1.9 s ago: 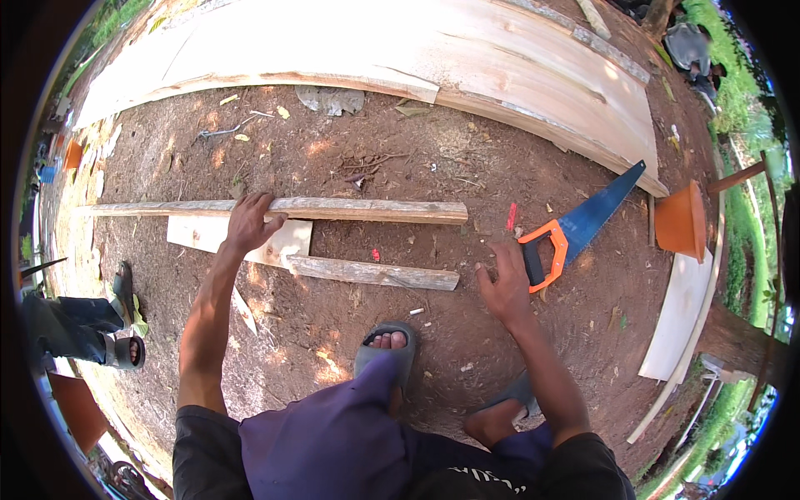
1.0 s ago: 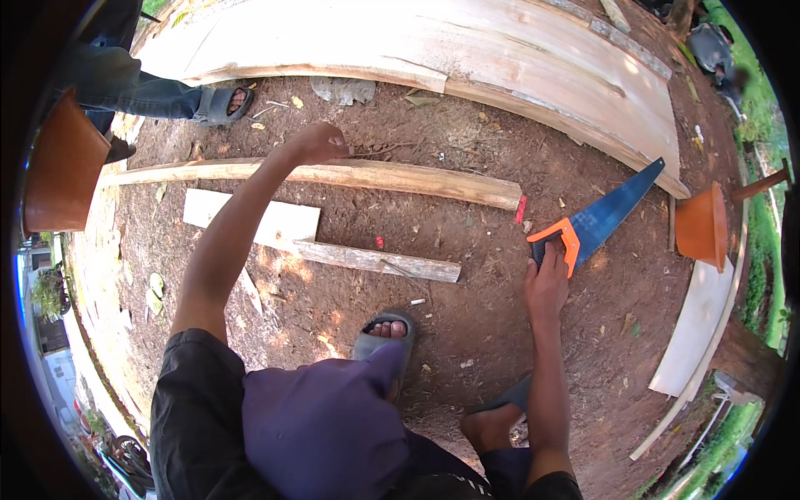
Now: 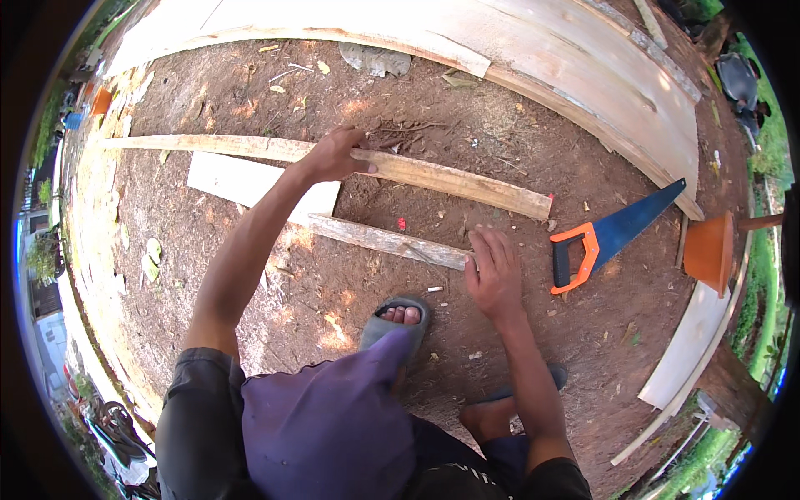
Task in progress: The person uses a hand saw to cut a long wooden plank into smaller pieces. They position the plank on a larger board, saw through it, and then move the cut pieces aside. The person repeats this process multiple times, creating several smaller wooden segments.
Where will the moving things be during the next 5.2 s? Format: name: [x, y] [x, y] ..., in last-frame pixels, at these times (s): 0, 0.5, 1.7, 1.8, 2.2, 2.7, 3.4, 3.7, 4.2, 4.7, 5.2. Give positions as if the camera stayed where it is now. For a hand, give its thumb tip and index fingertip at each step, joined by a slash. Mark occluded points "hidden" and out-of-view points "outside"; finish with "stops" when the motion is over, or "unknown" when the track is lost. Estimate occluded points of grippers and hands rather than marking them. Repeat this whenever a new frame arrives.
long wooden plank: [306, 152] [307, 156] [297, 162] [295, 162] [297, 160] [323, 159] [382, 45] [398, 55] [392, 54] stops
short wooden plank piece: [391, 241] [398, 228] [461, 199] [460, 200] [456, 220] [443, 286] stops
hand saw with orange handle: [612, 234] [612, 234] [612, 234] [612, 234] [612, 234] [616, 230] [669, 231] [567, 153] [524, 143] [521, 138] [516, 136]
left hand: [373, 170]/[362, 150] [373, 172]/[359, 150] [363, 169]/[357, 160] [362, 170]/[355, 162] [366, 170]/[357, 161] [365, 160]/[354, 154] [478, 50]/[456, 53] [502, 62]/[479, 63] [501, 60]/[473, 51] stops
right hand: [467, 260]/[473, 232] [418, 250]/[418, 218] [494, 224]/[490, 194] [493, 225]/[489, 194] [492, 243]/[486, 213] [546, 251]/[569, 234] [629, 277]/[629, 279] [550, 225]/[560, 212] [508, 214]/[530, 189] [503, 208]/[528, 181] [497, 207]/[521, 178]

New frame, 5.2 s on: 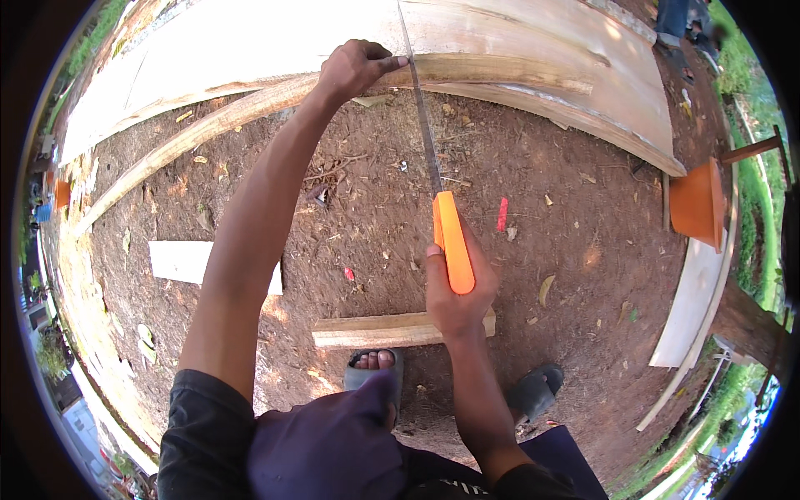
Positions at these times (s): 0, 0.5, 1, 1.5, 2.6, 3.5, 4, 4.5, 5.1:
hand saw with orange handle: [432, 165] [437, 166] [442, 194] [436, 186] [424, 69] [425, 42] [418, 29] [418, 16] [417, 64]
left hand: [410, 58]/[385, 57] [412, 59]/[387, 59] [412, 55]/[389, 62] [409, 53]/[385, 60] [384, 49]/[378, 63] [388, 50]/[374, 69] [388, 56]/[378, 65] [390, 50]/[379, 66] [383, 52]/[368, 71]
right hand: [434, 246]/[455, 206] [438, 251]/[459, 210] [439, 267]/[462, 227] [438, 272]/[455, 233] [418, 132]/[431, 99] [420, 123]/[424, 107] [418, 104]/[428, 70] [414, 82]/[420, 67] [414, 136]/[423, 101]

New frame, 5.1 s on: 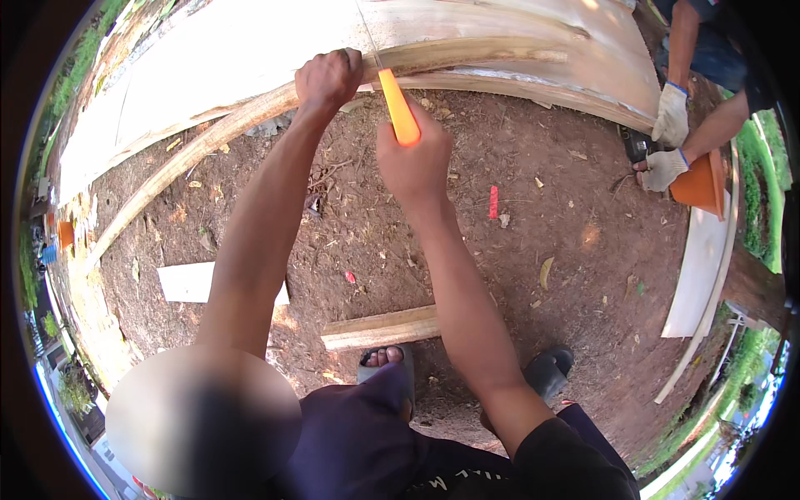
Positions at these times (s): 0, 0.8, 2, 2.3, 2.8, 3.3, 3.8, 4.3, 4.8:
long wooden plank: [272, 104] [274, 98] [271, 100] [272, 99] [255, 111] [252, 112] [260, 108] stops
hand saw with orange handle: [381, 66] [383, 41] [397, 105] [419, 187] [432, 216] [405, 134] [394, 89] [389, 45] [379, 24]
left hand: [358, 50]/[346, 70] [359, 47]/[348, 70] [357, 47]/[348, 72] [358, 45]/[351, 67] [355, 86]/[338, 65] [345, 80]/[339, 68] [350, 81]/[337, 69] [356, 81]/[341, 67] [353, 74]/[342, 65]
right hand: [395, 134]/[400, 98] [393, 105]/[397, 91] [410, 179]/[420, 140] [428, 268]/[443, 230] [441, 295]/[455, 256] [419, 213]/[432, 168] [402, 165]/[414, 122] [397, 122]/[403, 100] [396, 96]/[393, 88]

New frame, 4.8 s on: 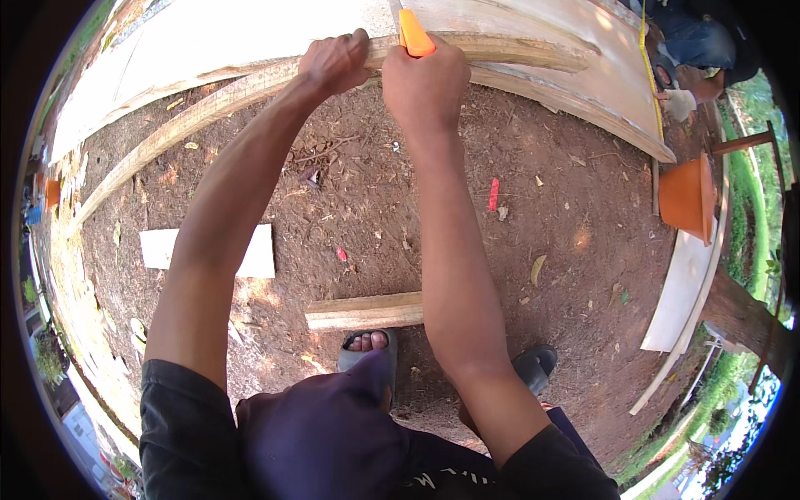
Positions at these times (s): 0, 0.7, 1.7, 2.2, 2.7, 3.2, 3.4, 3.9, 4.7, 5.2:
hand saw with orange handle: [401, 11] [419, 170] [415, 136] [400, 86] [395, 49] [400, 30] [403, 99] [416, 148] [411, 16] [407, 46]
right hand: [407, 81]/[404, 73] [415, 228]/[434, 179] [420, 204]/[429, 164] [406, 158]/[416, 125] [407, 124]/[413, 99] [400, 100]/[405, 75] [411, 175]/[420, 135] [421, 219]/[435, 176] [409, 80]/[411, 85] [405, 122]/[411, 93]

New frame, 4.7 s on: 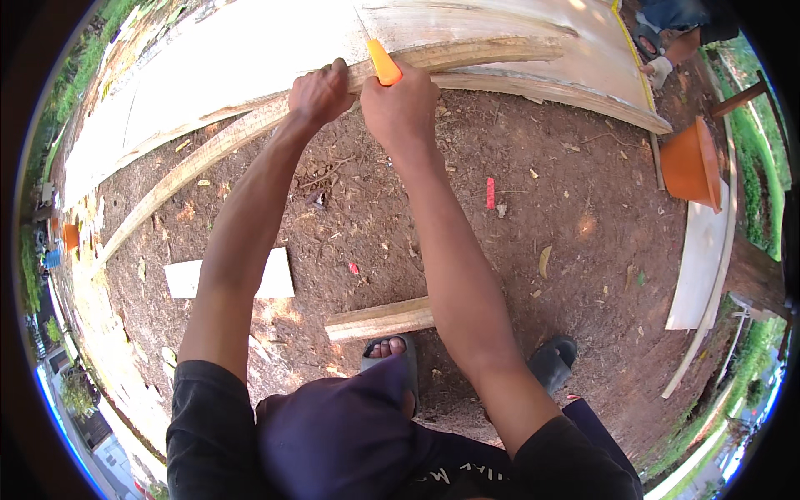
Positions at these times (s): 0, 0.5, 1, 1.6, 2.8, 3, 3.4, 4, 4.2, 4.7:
hand saw with orange handle: [371, 39] [373, 68] [357, 36] [365, 49] [373, 41] [403, 171] [387, 134] [411, 182] [369, 39] [369, 49]
left hand: [344, 88]/[333, 78] [341, 92]/[329, 82] [335, 91]/[324, 79] [334, 64]/[329, 73] [338, 60]/[328, 76] [331, 58]/[321, 74] [332, 64]/[323, 84] [329, 65]/[320, 87] [336, 64]/[329, 77] [336, 63]/[327, 81]
right hand: [381, 99]/[385, 103] [384, 139]/[386, 111] [359, 83]/[364, 85] [373, 98]/[378, 81] [384, 106]/[384, 76] [407, 210]/[413, 174] [405, 200]/[412, 160] [411, 238]/[419, 198] [375, 103]/[381, 75] [381, 122]/[386, 88]

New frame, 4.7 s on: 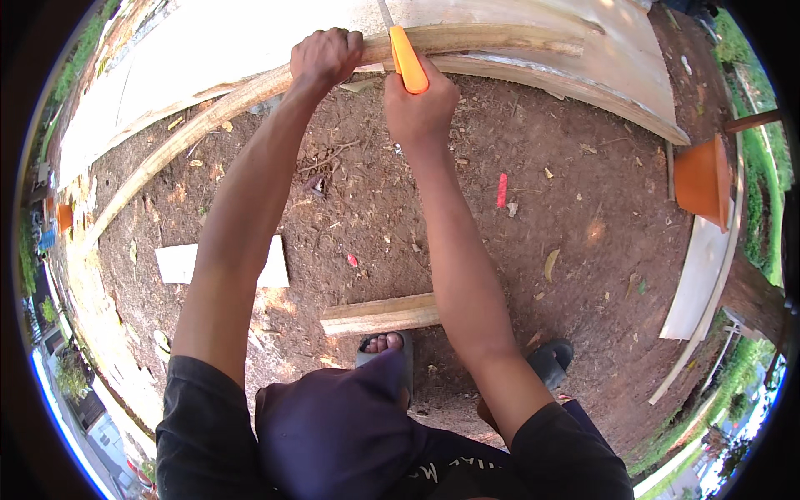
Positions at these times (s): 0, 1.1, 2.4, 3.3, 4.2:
hand saw with orange handle: [391, 25] [416, 153] [395, 71] [393, 44] [402, 41]
right hand: [399, 105]/[407, 69] [425, 217]/[433, 179] [404, 148]/[415, 111] [400, 118]/[404, 86] [407, 116]/[411, 119]

